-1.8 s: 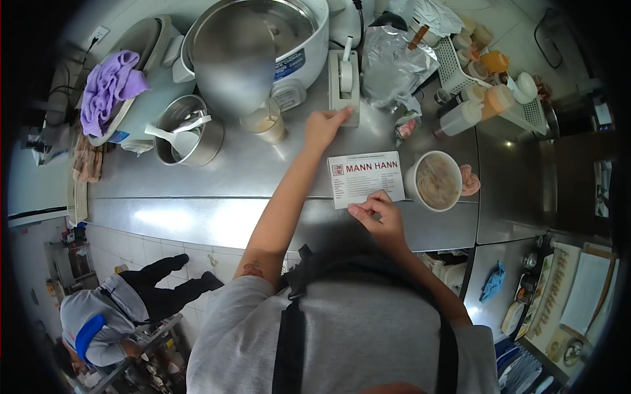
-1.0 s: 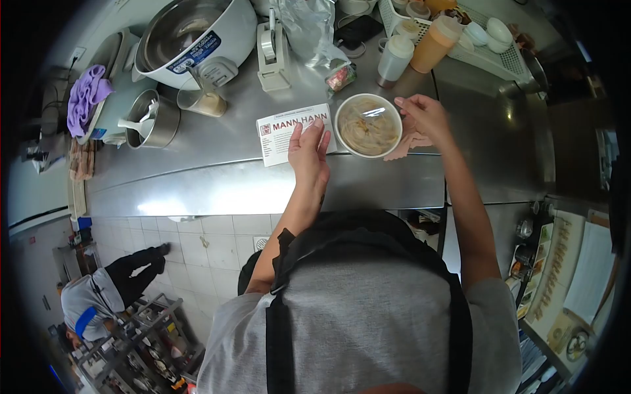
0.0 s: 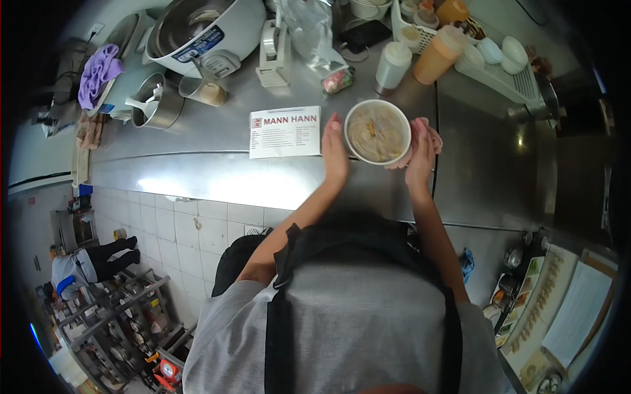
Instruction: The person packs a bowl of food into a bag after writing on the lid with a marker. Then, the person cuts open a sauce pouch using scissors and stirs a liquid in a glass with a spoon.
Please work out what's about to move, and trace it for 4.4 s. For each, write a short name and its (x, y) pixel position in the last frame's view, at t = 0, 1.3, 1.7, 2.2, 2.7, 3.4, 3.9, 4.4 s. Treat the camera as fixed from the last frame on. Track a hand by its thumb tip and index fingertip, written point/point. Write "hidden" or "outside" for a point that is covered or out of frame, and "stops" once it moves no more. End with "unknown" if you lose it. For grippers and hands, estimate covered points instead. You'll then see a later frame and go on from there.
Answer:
white lidded bowl of food: (378, 132) (361, 124) stops
white marker with black cap: hidden (387, 147) (436, 109) (387, 109) (389, 107) (387, 110) (398, 109) (399, 111)
left hand: (335, 124)/(335, 115) (351, 170)/(343, 137) (342, 174)/(333, 164) (351, 168)/(339, 138) (344, 164)/(341, 134) stops
right hand: (422, 131)/(416, 122) (373, 130)/(361, 144) (428, 91)/(414, 102) (359, 99)/(371, 112) (363, 102)/(375, 112) (363, 104)/(373, 111) (373, 99)/(383, 109) (375, 102)/(387, 112)

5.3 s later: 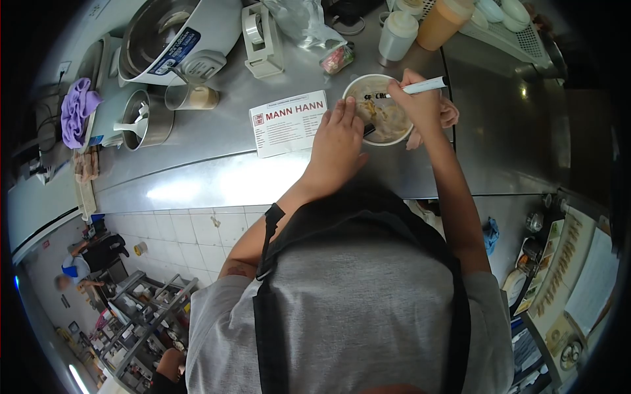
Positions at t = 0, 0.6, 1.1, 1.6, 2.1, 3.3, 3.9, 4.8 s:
white marker with black cap: (419, 87) (425, 86) (430, 86) (377, 98) (279, 71) hidden hidden hidden
red carrier bag: hidden hidden hidden hidden hidden hidden (184, 74) (385, 259)
right hand: (390, 82)/(405, 93) (396, 82)/(409, 93) (402, 81)/(414, 90) (377, 75)/(354, 86) (269, 57)/(258, 76) (190, 50)/(200, 40) (382, 101)/(355, 59) (414, 261)/(415, 252)

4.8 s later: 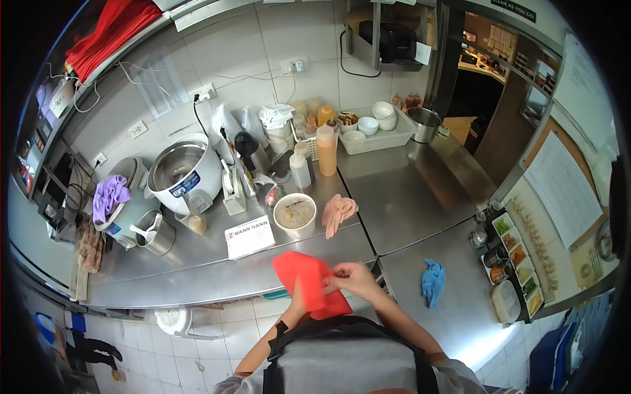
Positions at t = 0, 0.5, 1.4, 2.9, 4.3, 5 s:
white Mann Hann takeout box: (249, 237) (249, 237) (249, 237) (249, 237) (249, 237) (235, 226)
red carrier bag: (311, 284) (318, 282) (345, 278) (317, 236) (311, 240) (338, 249)
left hand: (333, 286)/(329, 274) (313, 259)/(312, 258) (289, 275)/(301, 262) (262, 239)/(258, 209) (252, 261)/(252, 229) (255, 259)/(260, 238)
right hand: (332, 277)/(332, 274) (352, 287)/(357, 242) (340, 215)/(340, 210) (302, 187)/(306, 185) (267, 194)/(265, 180) (254, 240)/(222, 211)

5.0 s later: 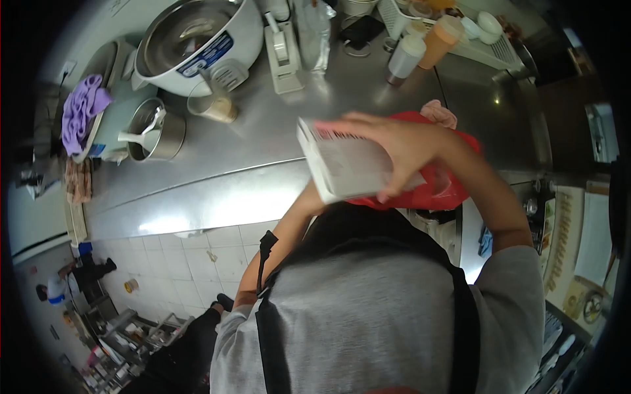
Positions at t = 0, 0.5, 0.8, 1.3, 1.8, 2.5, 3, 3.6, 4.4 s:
white Mann Hann takeout box: (350, 160) (431, 161) (446, 164) (446, 164) (446, 164) (564, 152) hidden hidden hidden
red carrier bag: (434, 177) (408, 159) (423, 159) (417, 162) (422, 161) (541, 143) (553, 131) stops
silver foil pouch with yellow label: (314, 34) (314, 34) (314, 34) (314, 34) (314, 34) (314, 34) (314, 34) (314, 34) (324, 72)
left hand: (350, 192)/(351, 153) (406, 171)/(412, 106) (429, 176)/(428, 124) (415, 178)/(395, 138) (463, 153)/(426, 83) (584, 134)/(589, 122) (541, 116)/(542, 113) (407, 99)/(391, 89) (301, 45)/(301, 37)
right hand: (384, 190)/(324, 125) (463, 192)/(453, 167) (567, 79)/(552, 63) unknown

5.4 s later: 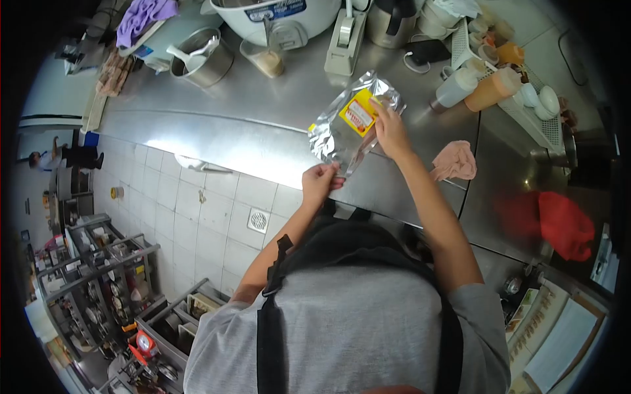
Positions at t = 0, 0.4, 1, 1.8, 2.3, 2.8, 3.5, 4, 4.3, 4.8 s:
silver foil pouch with yellow label: (355, 123) (360, 115) (360, 114) (375, 125) (378, 128) (379, 124) stops
small orange cutter: (376, 101) (336, 160) (329, 140) hidden hidden hidden hidden hidden hidden hidden
left hand: (337, 164)/(336, 172) (336, 160)/(339, 166) (341, 161)/(341, 167) (341, 162)/(341, 168) (346, 162)/(345, 169) (351, 160)/(350, 167) stops
right hand: (377, 118)/(374, 106) (344, 161)/(342, 155) (333, 144)/(333, 141) (339, 129)/(342, 125) (372, 139)/(375, 138) (389, 120)/(393, 121) (366, 103)/(368, 105) (357, 132)/(360, 136) (377, 140)/(377, 135) (370, 158)/(370, 155)

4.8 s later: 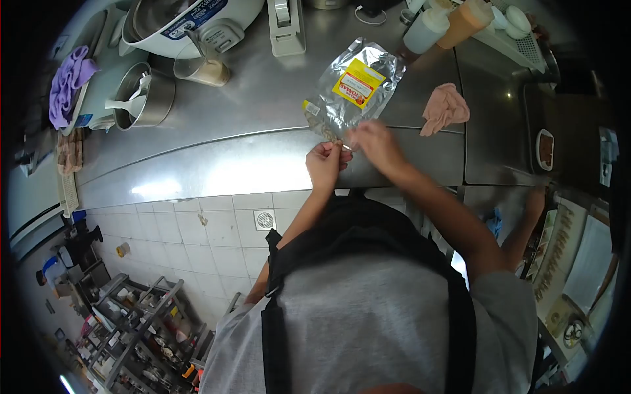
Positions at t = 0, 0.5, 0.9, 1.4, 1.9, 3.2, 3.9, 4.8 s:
silver foil pouch with yellow label: (355, 91) (351, 89) (353, 84) (352, 89) (352, 87) (273, 195) (229, 323) (192, 324)
small orange cutter: hidden hidden hidden hidden (378, 38) (410, 177) (327, 190) (304, 170)
left hand: (340, 141)/(340, 147) (339, 139)/(340, 145) (340, 139)/(340, 145) (339, 138)/(338, 144) (334, 141)/(332, 144) (212, 238)/(213, 238) (199, 343)/(199, 341) (174, 346)/(177, 344)
right hand: (357, 134)/(356, 132) (350, 81)/(355, 85) (320, 111)/(318, 110) (348, 91)/(354, 93) (375, 46)/(373, 34) (427, 167)/(418, 162) (331, 200)/(333, 195) (302, 179)/(307, 170)

